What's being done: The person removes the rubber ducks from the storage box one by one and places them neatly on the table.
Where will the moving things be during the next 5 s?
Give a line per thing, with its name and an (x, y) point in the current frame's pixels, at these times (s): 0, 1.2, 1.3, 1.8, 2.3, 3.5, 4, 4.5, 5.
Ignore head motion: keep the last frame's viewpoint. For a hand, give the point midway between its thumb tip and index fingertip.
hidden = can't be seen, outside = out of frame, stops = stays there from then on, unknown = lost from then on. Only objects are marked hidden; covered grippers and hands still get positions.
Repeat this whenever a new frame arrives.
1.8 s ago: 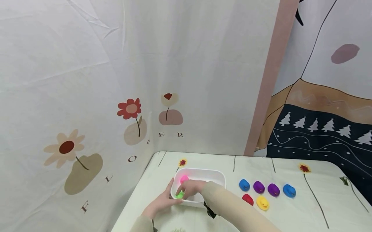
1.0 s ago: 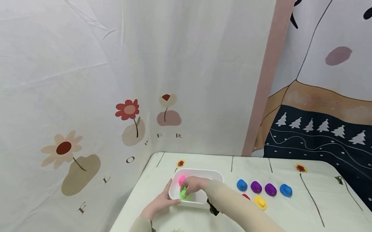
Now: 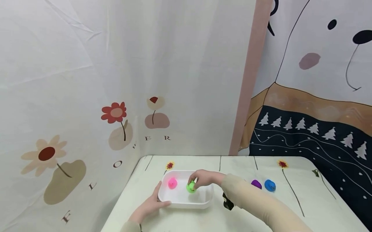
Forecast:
green rubber duck: (191, 188) (216, 182) (219, 181) (237, 182) (251, 187) (262, 201) stops
right hand: (186, 188) (209, 182) (213, 181) (232, 183) (246, 188) (258, 201) (257, 198) (233, 181) (206, 176)

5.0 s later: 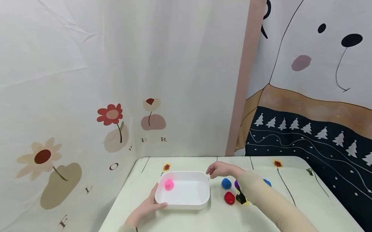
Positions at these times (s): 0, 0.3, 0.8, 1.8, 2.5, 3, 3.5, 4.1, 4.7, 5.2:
pink rubber duck: (169, 185) (169, 185) (169, 185) (169, 185) (170, 185) (170, 187) (171, 190) (174, 185) (177, 184) (182, 182)
right hand: (202, 177) (191, 179) (171, 184) (162, 187) (163, 188) (164, 189) (165, 191) (169, 187) (172, 186) (177, 185)

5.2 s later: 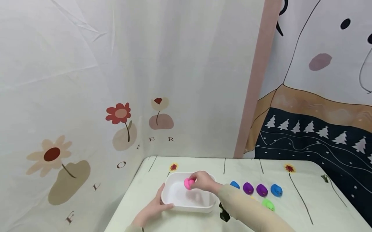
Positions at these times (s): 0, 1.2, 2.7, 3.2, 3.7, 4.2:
pink rubber duck: (189, 184) (204, 180) (238, 183) (255, 186) (269, 192) (279, 202)
right hand: (184, 186) (199, 182) (230, 181) (247, 185) (261, 191) (272, 200)

